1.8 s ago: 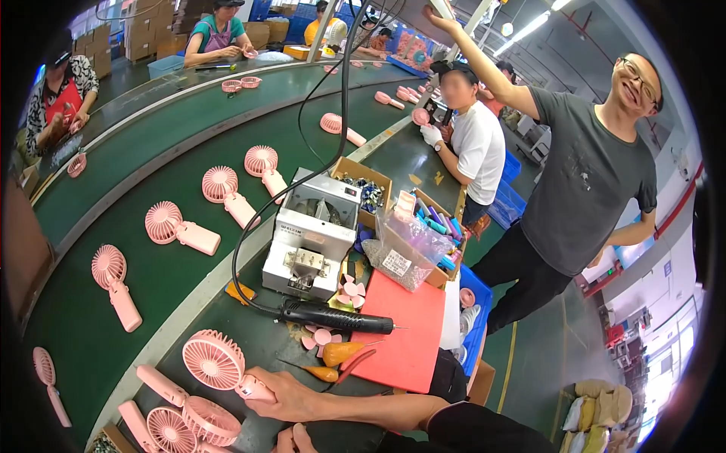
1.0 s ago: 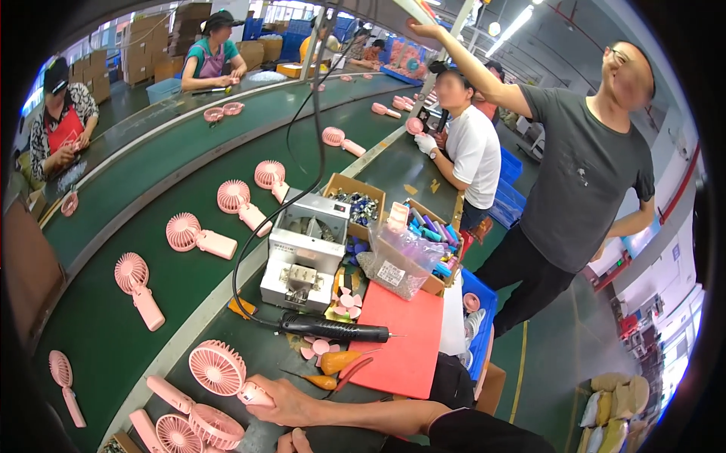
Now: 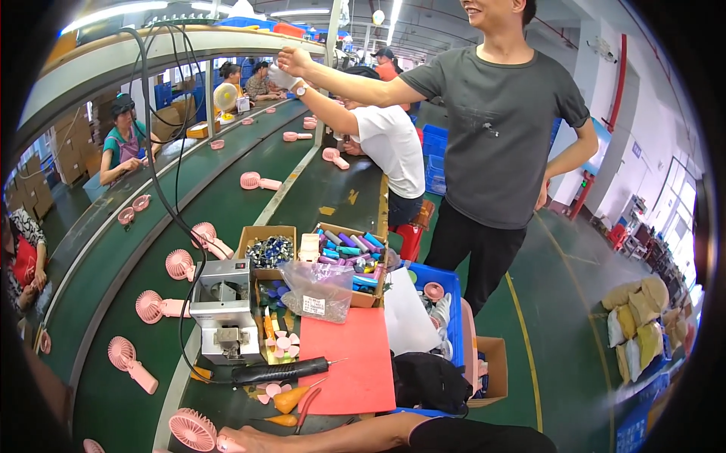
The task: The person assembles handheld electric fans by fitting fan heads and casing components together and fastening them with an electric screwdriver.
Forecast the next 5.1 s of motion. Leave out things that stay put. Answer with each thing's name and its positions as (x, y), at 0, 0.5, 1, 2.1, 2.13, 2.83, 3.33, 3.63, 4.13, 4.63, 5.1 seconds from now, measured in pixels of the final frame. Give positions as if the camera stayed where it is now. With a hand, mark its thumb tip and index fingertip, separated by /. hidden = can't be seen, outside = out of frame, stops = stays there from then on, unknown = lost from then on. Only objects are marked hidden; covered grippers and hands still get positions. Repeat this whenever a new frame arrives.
pink handheld fan: (202, 434) (206, 432) (206, 428) (192, 429) (192, 430) (200, 423) (211, 416) (199, 426) (196, 428) (186, 428) (183, 435)
right hand: outside/(225, 447) outside/(227, 440) (231, 452)/(228, 440) (223, 451)/(222, 437) (222, 451)/(221, 437) (229, 451)/(226, 439) (232, 446)/(227, 435) (227, 451)/(221, 439) outside/(220, 440) outside/(215, 436) outside/(215, 443)

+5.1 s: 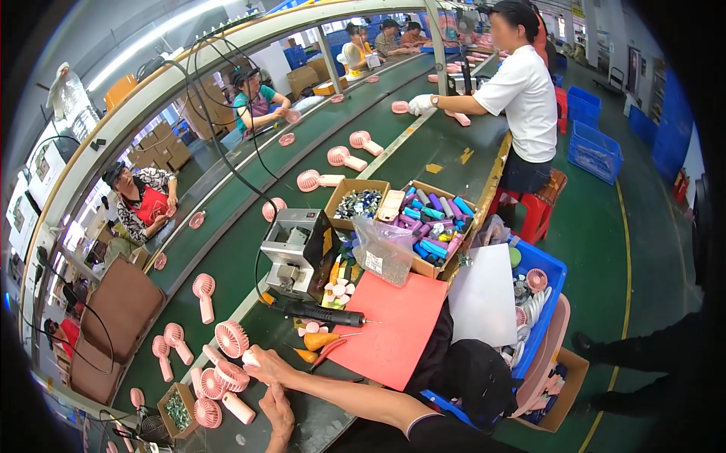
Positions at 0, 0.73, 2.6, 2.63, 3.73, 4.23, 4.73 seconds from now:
pink handheld fan: (237, 344) (265, 339) (277, 210) stops
left hand: (274, 385)/(285, 394) (289, 384)/(298, 386) outside outside (283, 445)/(282, 446) (292, 427)/(287, 440) (289, 449)/(284, 448)
right hand: (245, 366)/(253, 356) (262, 359)/(261, 354) (294, 438)/(287, 433) (293, 438)/(287, 434) (298, 426)/(296, 421) (324, 426)/(320, 420) (318, 426)/(320, 420)

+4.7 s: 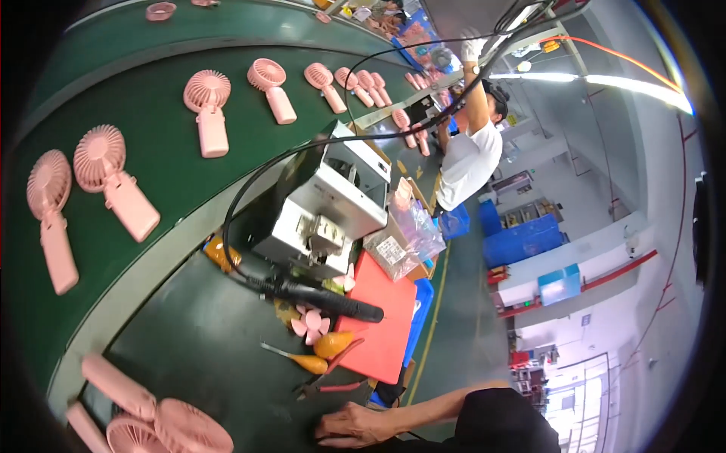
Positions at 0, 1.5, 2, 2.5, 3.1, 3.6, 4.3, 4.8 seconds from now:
pink handheld fan: (162, 413) (162, 413) (162, 413) (162, 413) (162, 413) (162, 413) (148, 391) outside
pink fan handle cover: hidden hidden hidden hidden hidden hidden (114, 379) outside
left hand: outside outside outside outside outside (295, 442)/(288, 438) outside outside
right hand: (326, 442)/(323, 435) outside outside outside outside (307, 409)/(304, 409) (160, 401)/(163, 361) outside/(343, 441)

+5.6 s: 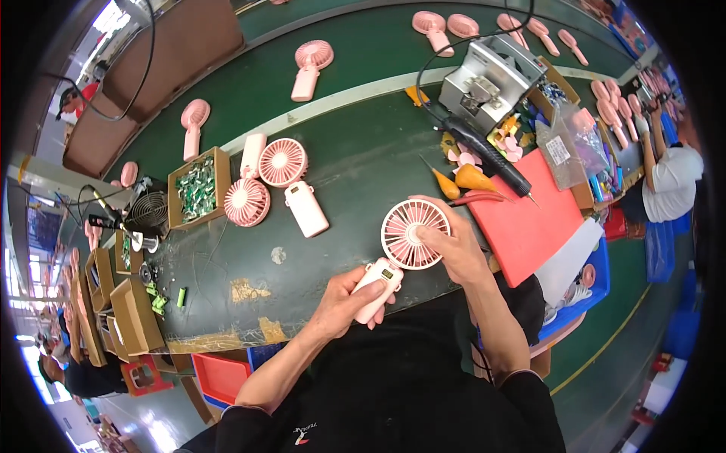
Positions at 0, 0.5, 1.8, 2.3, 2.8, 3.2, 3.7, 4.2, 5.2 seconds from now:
pink handheld fan: (403, 253) (392, 253) (373, 222) (382, 221) (373, 233) (381, 246) (364, 265) (377, 261) (372, 261)
pink fan handle cover: (377, 289) (366, 292) (362, 267) (372, 271) (362, 280) (360, 271) (339, 301) (346, 294) (341, 293)
left hand: (382, 283)/(390, 280) (375, 287)/(380, 283) (363, 257)/(383, 237) (380, 261)/(393, 244) (377, 277)/(383, 257) (358, 278)/(349, 248) (349, 297)/(359, 291) (358, 296)/(363, 290) (355, 302)/(347, 276)
right hand: (419, 229)/(414, 203) (397, 240)/(389, 196) (417, 363)/(391, 331) outside (422, 253)/(418, 217) (404, 215)/(387, 198) (379, 236)/(365, 210) (387, 236)/(374, 209) (380, 265)/(367, 217)

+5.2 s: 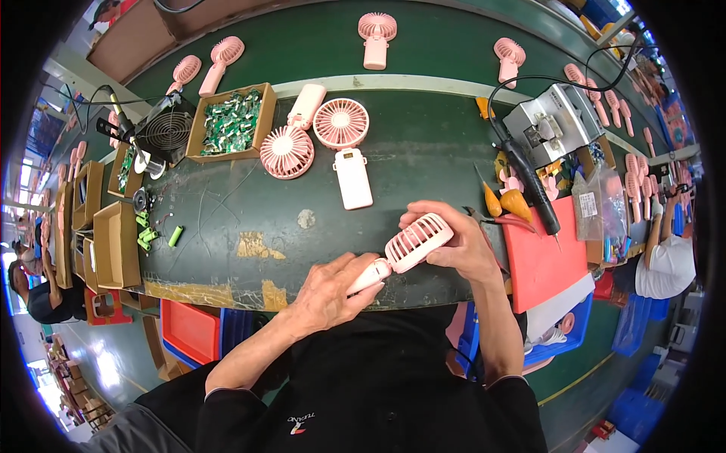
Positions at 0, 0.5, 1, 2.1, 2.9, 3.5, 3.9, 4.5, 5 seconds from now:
pink handheld fan: (403, 253) (405, 219) (421, 192) (423, 197) (427, 197) (426, 198) (420, 188) (411, 200) (386, 245)
pink fan handle cover: (368, 277) (385, 262) (410, 232) (408, 230) (412, 233) (410, 236) (406, 242) (403, 244) (374, 254)
black electric screwdriver: (531, 187) (527, 175) (545, 190) (507, 190) (511, 198) (479, 188) (477, 189) (521, 182) (521, 182)
left hand: (376, 289)/(377, 261) (397, 260)/(409, 242) (423, 230)/(431, 211) (429, 233)/(429, 218) (434, 237)/(434, 221) (431, 238)/(433, 223) (428, 240)/(429, 223) (412, 238)/(407, 218) (360, 266)/(376, 239)
right hand: (419, 260)/(413, 208) (531, 191)/(544, 176) (543, 184)/(532, 164) (520, 224)/(499, 148) (499, 202)/(510, 156) (457, 196)/(474, 146) (417, 190)/(441, 140) (480, 179)/(497, 145) (390, 278)/(375, 222)

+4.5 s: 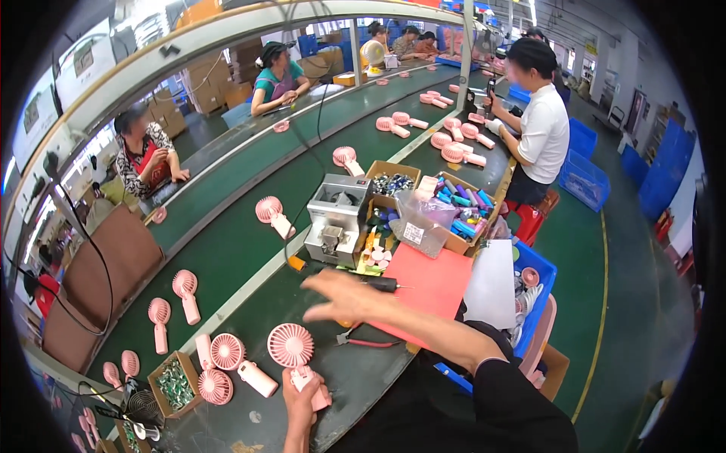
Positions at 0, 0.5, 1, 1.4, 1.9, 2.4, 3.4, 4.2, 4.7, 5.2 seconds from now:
pink handheld fan: (296, 360) (307, 396) (304, 404) (301, 404) (307, 403) (301, 408) (309, 401) (296, 432) stops
pink fan handle cover: (312, 388) (303, 406) (295, 422) (288, 420) (297, 415) (248, 431) (232, 440) stops
left hand: (317, 380)/(306, 371) (306, 418)/(297, 397) (310, 428)/(289, 415) (306, 428)/(285, 417) (306, 428)/(292, 423) (265, 438)/(244, 429) (311, 424)/(293, 414) (306, 440)/(315, 436) stops
right hand: (311, 316)/(306, 284) (324, 412)/(293, 387) (334, 405)/(290, 396) (329, 402)/(289, 399) (335, 401)/(292, 397) (332, 404)/(291, 398) (338, 399)/(293, 394) (312, 410)/(278, 402) (312, 435)/(313, 432) (313, 434)/(313, 431)

